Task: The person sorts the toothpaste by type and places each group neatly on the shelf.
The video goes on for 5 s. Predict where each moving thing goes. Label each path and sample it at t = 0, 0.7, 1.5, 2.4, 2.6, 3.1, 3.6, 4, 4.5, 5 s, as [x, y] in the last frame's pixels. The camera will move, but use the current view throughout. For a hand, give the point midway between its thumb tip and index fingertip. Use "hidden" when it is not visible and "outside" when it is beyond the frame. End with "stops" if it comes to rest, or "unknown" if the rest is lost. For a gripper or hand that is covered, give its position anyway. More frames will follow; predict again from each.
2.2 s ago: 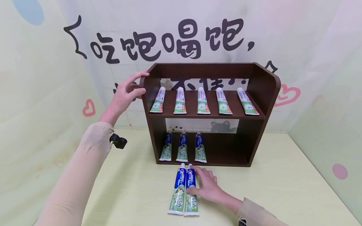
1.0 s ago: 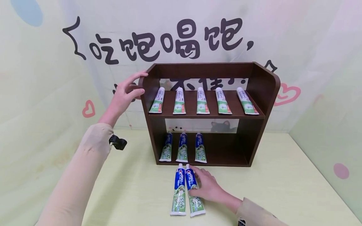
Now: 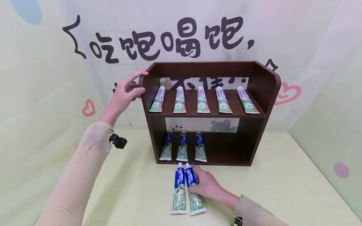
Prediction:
blue and green Crest toothpaste tube: [193, 190] [194, 190] [199, 182] [207, 178] [209, 173] [214, 164] [217, 157] [219, 150] [220, 145] [219, 144]
right hand: [183, 176] [185, 176] [190, 174] [200, 168] [203, 164] [208, 156] [212, 149] [214, 143] [216, 138] [215, 137]

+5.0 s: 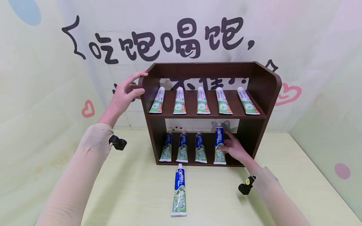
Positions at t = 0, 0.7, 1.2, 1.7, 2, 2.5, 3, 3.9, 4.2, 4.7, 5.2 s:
right hand: [215, 138] [214, 139] [213, 140] [213, 141] [213, 141] [212, 142] stops

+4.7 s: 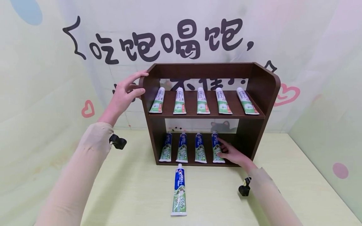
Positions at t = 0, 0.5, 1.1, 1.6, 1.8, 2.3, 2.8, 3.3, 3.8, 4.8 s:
right hand: [211, 145] [211, 145] [211, 145] [211, 145] [211, 143] [199, 146] [186, 155] [177, 165] [175, 170] [169, 177]

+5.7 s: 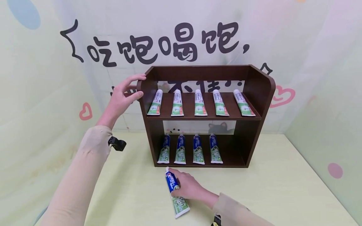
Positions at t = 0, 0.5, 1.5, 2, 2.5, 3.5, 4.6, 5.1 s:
blue and green Crest toothpaste tube: [175, 193] [176, 191] [179, 185] [183, 178] [190, 175] [208, 161] [231, 151] [233, 154]
right hand: [164, 180] [164, 179] [173, 172] [179, 171] [185, 170] [204, 160] [228, 154] [229, 158]

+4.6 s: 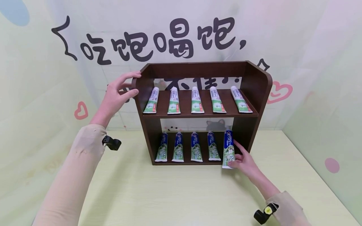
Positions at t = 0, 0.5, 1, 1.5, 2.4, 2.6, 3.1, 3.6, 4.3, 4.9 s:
right hand: [226, 151] [227, 155] [226, 157] [226, 160] [227, 161] [227, 161] [228, 161] [228, 160] [228, 158] [227, 156]

